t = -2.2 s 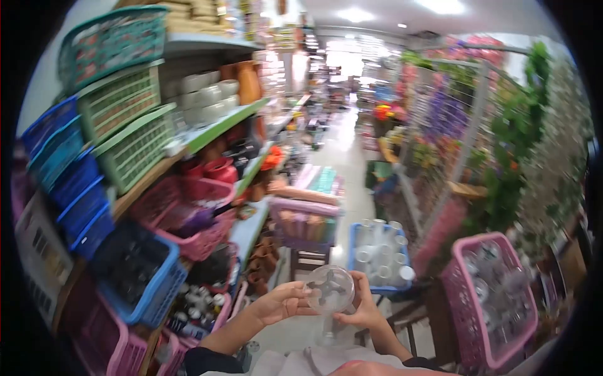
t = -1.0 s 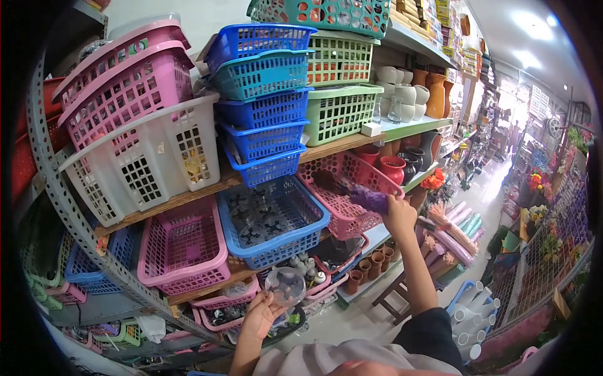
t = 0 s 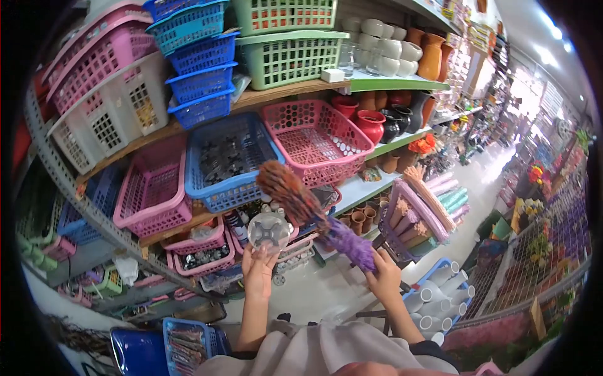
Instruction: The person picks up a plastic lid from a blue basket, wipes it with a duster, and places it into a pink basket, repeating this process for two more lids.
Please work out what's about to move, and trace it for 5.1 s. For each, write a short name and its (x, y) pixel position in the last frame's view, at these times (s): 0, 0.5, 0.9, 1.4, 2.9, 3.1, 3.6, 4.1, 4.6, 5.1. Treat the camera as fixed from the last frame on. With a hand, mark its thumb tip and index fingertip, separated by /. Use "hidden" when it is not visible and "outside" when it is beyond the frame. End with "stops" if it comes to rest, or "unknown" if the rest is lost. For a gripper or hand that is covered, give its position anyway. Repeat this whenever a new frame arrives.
clear round plastic lid: (269, 232) (266, 253) (261, 242) (301, 260) (274, 248) (272, 256) (274, 252) (273, 258) (271, 266) (269, 253)
purple and brown duster: (325, 226) (310, 253) (308, 237) (318, 193) (322, 267) (324, 259) (313, 281) (329, 239) (328, 254) (307, 286)
left hand: (263, 248)/(258, 238) (267, 259)/(260, 250) (259, 255)/(254, 245) (299, 278)/(300, 270) (273, 266)/(263, 249) (275, 266)/(265, 251) (279, 270)/(267, 254) (281, 270)/(264, 251) (266, 276)/(266, 253) (256, 265)/(265, 258)
right hand: (364, 271)/(367, 250) (367, 277)/(366, 258) (356, 269)/(355, 252) (325, 246)/(322, 243) (375, 269)/(376, 264) (375, 271)/(375, 265) (368, 276)/(370, 269) (373, 270)/(375, 264) (371, 276)/(371, 271) (365, 276)/(363, 267)

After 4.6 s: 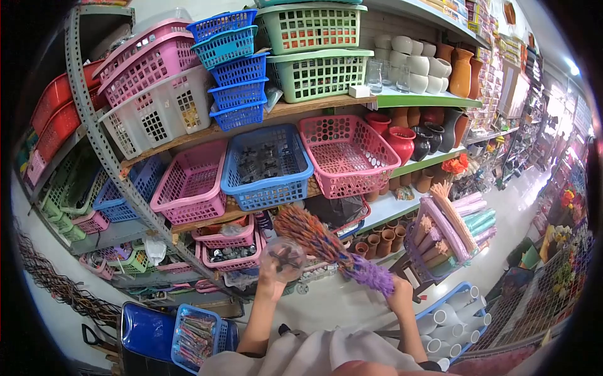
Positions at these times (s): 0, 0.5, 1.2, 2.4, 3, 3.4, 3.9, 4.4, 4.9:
clear round plastic lid: (284, 258) (286, 249) (277, 225) (245, 180) (254, 151) (265, 154) (268, 160) hidden hidden
purple and brown duster: (341, 258) (317, 285) (308, 255) (349, 166) stops
left hand: (277, 265)/(282, 247) (273, 258)/(282, 252) (259, 240)/(269, 233) (241, 185)/(242, 173) (257, 158)/(257, 141) (266, 166)/(265, 146) (265, 170)/(263, 153) (256, 170)/(256, 153) (363, 278)/(381, 263)
right hand: (381, 286)/(382, 280) (375, 285)/(375, 276) (358, 255)/(359, 246) (277, 168)/(282, 156) (255, 150)/(255, 142) (265, 161)/(267, 152) (271, 171)/(264, 159) (268, 169)/(267, 155) (368, 287)/(381, 275)

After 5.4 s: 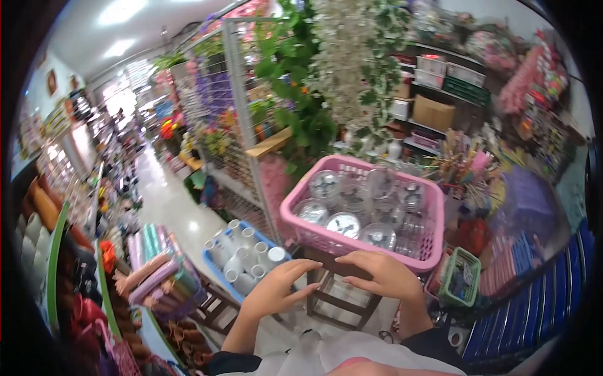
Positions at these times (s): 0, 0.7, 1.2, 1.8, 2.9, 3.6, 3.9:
purple and brown duster: (111, 371) (111, 371) (111, 371) (111, 371) (111, 371) outside outside
clear round plastic lid: (353, 197) (352, 191) (354, 189) (246, 285) hidden hidden hidden
left hand: (316, 287)/(318, 264) (338, 207)/(344, 172) (342, 210)/(348, 174) (261, 314)/(236, 268) unknown
right hand: (345, 281)/(341, 260) (356, 212)/(370, 180) (356, 214)/(370, 179) (274, 308)/(257, 261) unknown

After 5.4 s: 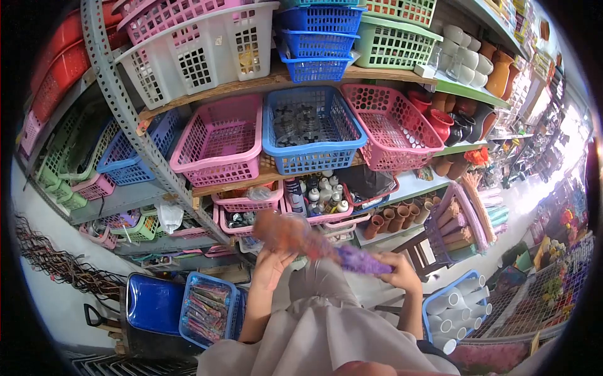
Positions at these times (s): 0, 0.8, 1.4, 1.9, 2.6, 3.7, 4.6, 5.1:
purple and brown duster: (330, 250) (337, 237) (378, 201) (351, 212) (342, 231) (310, 244) (350, 223) (310, 260)
clear round plastic lid: (287, 235) (305, 234) (344, 238) (321, 214) (300, 220) hidden (299, 228) (287, 218)
left hand: (278, 247)/(280, 232) (304, 247)/(298, 228) (337, 256)/(344, 233) (315, 225)/(314, 210) (305, 225)/(299, 207) (288, 236)/(283, 222) (298, 243)/(295, 225) (266, 233)/(277, 223)
right hand: (375, 273)/(372, 252) (373, 262)/(374, 241) (356, 246)/(364, 234) (367, 248)/(372, 236) (377, 256)/(377, 240) (352, 263)/(358, 241) (370, 261)/(377, 245) (356, 276)/(358, 259)

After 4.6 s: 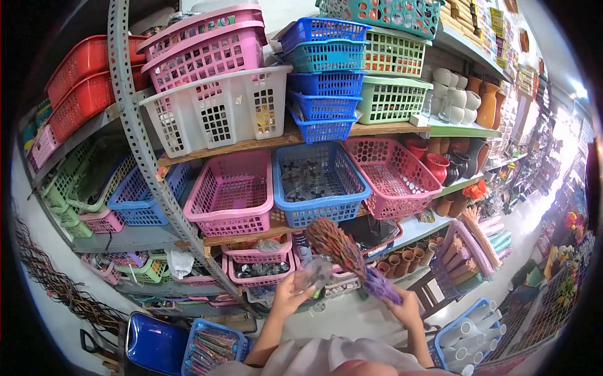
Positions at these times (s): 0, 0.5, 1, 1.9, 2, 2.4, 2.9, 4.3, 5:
purple and brown duster: (360, 268) (324, 303) (359, 265) (402, 172) (395, 186) (396, 189) (405, 190) stops
clear round plastic lid: (313, 275) (300, 267) (312, 266) (320, 234) (320, 229) (325, 216) (315, 179) (292, 184) (304, 182)
left hand: (312, 288)/(310, 273) (281, 280)/(291, 272) (295, 272)/(304, 265) (307, 240)/(315, 231) (309, 235)/(317, 225) (316, 218)/(321, 210) (306, 182)/(307, 179) (287, 203)/(286, 189) (295, 192)/(293, 177)
right hand: (381, 301)/(386, 286) (369, 316)/(369, 300) (378, 306)/(380, 290) (413, 198)/(419, 187) (407, 194)/(410, 187) (396, 191)/(402, 188) (326, 199)/(322, 158) (301, 208)/(295, 182) (313, 192)/(309, 174)

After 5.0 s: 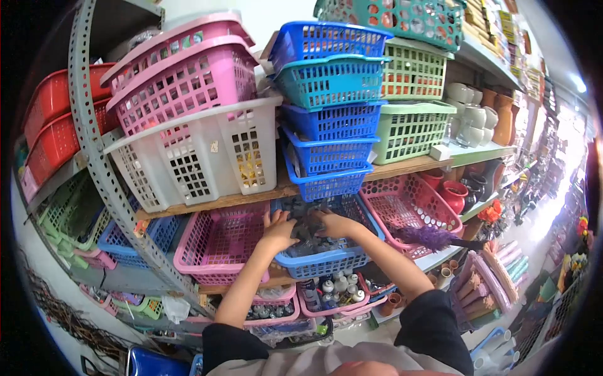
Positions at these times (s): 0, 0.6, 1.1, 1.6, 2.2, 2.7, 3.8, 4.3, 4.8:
clear round plastic lid: hidden hidden hidden hidden hidden hidden hidden (436, 336) (370, 270)
left hand: (296, 242)/(293, 224) (328, 330)/(331, 320) outside unknown
right hand: (317, 240)/(312, 219) (389, 366)/(396, 357) unknown

